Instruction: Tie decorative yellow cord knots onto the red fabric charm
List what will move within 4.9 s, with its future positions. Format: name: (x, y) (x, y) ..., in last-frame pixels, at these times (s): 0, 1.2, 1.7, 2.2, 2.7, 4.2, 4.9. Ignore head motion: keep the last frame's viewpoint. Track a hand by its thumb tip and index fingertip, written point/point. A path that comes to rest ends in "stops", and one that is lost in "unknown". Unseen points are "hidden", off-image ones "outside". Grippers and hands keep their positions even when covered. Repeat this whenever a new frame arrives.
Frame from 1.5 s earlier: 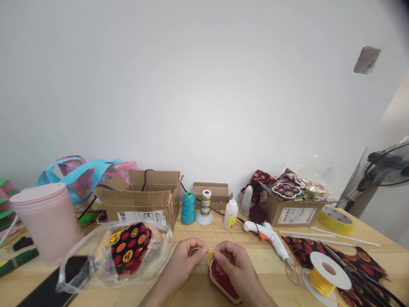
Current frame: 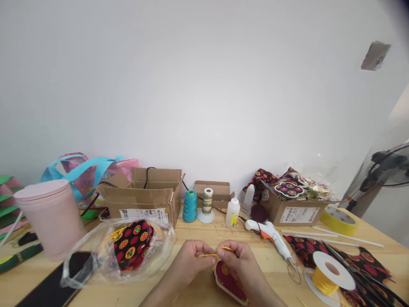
left hand: (218, 257)/(217, 259) (220, 252)/(224, 253) (221, 252)/(229, 254) (218, 251)/(222, 259) (221, 253)/(221, 264) (222, 252)/(227, 253) (222, 253)/(226, 263)
right hand: (217, 249)/(218, 255) (221, 243)/(220, 248) (221, 241)/(221, 251) (220, 249)/(220, 258) (221, 245)/(219, 253) (224, 245)/(224, 253) (221, 243)/(222, 251)

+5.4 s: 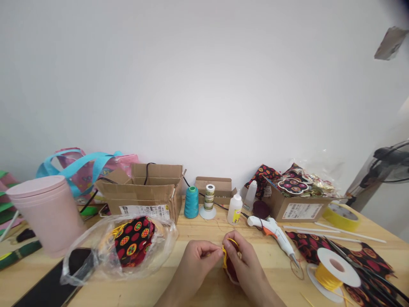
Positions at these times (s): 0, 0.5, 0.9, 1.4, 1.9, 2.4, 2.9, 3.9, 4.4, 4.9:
yellow cord piece: (225, 252) (221, 250) (218, 249) (217, 252) (219, 249) (214, 247) (215, 247) (214, 253) (215, 251) (218, 252)
left hand: (224, 249)/(231, 261) (221, 247)/(220, 270) (217, 239)/(217, 265) (217, 244)/(215, 266) (216, 244)/(211, 264) (214, 240)/(208, 259) (212, 241)/(208, 255) (216, 244)/(217, 254) (217, 246)/(215, 249) (220, 249)/(217, 252)
right hand: (225, 240)/(226, 249) (221, 244)/(220, 250) (220, 254)/(214, 259) (222, 258)/(216, 264) (217, 256)/(217, 261) (214, 253)/(213, 260) (218, 255)/(215, 261) (216, 251)/(214, 260) (221, 254)/(215, 259) (222, 258)/(221, 269)

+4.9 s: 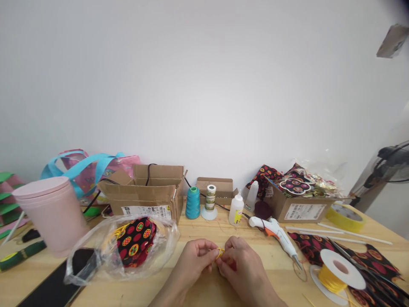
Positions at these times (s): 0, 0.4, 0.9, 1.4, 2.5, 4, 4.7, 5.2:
left hand: (222, 249)/(219, 252) (225, 252)/(222, 253) (225, 254)/(223, 256) (223, 249)/(219, 254) (215, 240)/(214, 240) (223, 253)/(224, 255) (224, 246)/(223, 253) (222, 246)/(220, 253)
right hand: (223, 258)/(223, 269) (226, 258)/(224, 267) (226, 256)/(223, 263) (226, 253)/(218, 256) (230, 234)/(230, 241) (222, 242)/(224, 248) (234, 230)/(233, 238) (236, 230)/(237, 237)

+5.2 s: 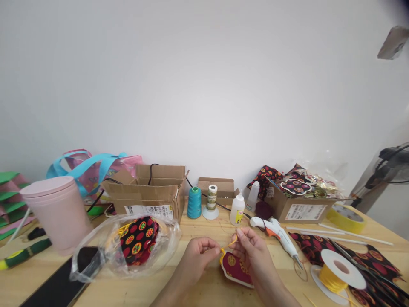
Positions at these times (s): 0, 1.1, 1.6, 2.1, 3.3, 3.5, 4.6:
red fabric charm: (236, 269) (237, 271) (237, 272) (237, 272) (241, 278) (237, 272) (237, 273)
yellow cord piece: (225, 250) (226, 250) (227, 253) (227, 253) (230, 260) (226, 256) (228, 256)
left hand: (224, 245)/(221, 252) (228, 254)/(227, 259) (226, 247)/(230, 259) (228, 248)/(231, 260) (233, 263)/(232, 261) (227, 252)/(230, 257) (230, 251)/(233, 261)
right hand: (237, 230)/(238, 236) (240, 228)/(243, 233) (238, 230)/(239, 235) (237, 230)/(239, 236) (240, 229)/(242, 234) (238, 229)/(239, 234) (226, 243)/(225, 239)

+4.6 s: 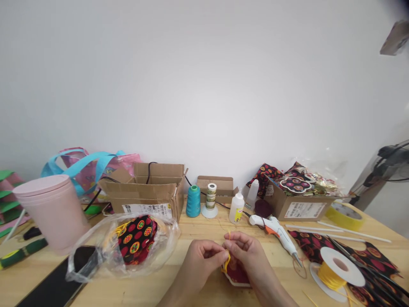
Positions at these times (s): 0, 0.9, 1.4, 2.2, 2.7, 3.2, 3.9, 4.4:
red fabric charm: (236, 272) (233, 268) (230, 269) (232, 268) (230, 269) (229, 268) (228, 265) (235, 269)
yellow cord piece: (228, 255) (221, 250) (223, 254) (224, 257) (221, 260) (220, 260) (219, 257) (225, 251)
left hand: (229, 250)/(232, 260) (220, 246)/(221, 258) (219, 246)/(222, 258) (222, 245)/(225, 259) (220, 240)/(220, 260) (218, 240)/(218, 259) (218, 237)/(215, 257) (220, 241)/(214, 262)
right hand: (225, 242)/(224, 238) (224, 242)/(225, 244) (221, 247)/(214, 249) (223, 248)/(219, 253) (220, 254)/(214, 262) (221, 253)/(213, 257) (223, 249)/(212, 248) (231, 233)/(227, 235)

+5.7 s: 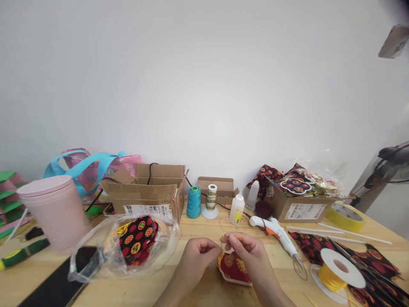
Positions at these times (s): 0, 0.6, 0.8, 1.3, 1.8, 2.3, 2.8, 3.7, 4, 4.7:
left hand: (223, 247)/(224, 256) (214, 245)/(213, 258) (219, 244)/(215, 260) (218, 247)/(212, 262) stops
right hand: (229, 236)/(223, 237) (218, 256)/(210, 252) (218, 260)/(209, 258) (217, 261)/(210, 261) (219, 260)/(211, 262) (217, 259)/(212, 259) (218, 259)/(213, 259) (217, 259)/(212, 260) (218, 259)/(212, 261) (218, 257)/(213, 256)

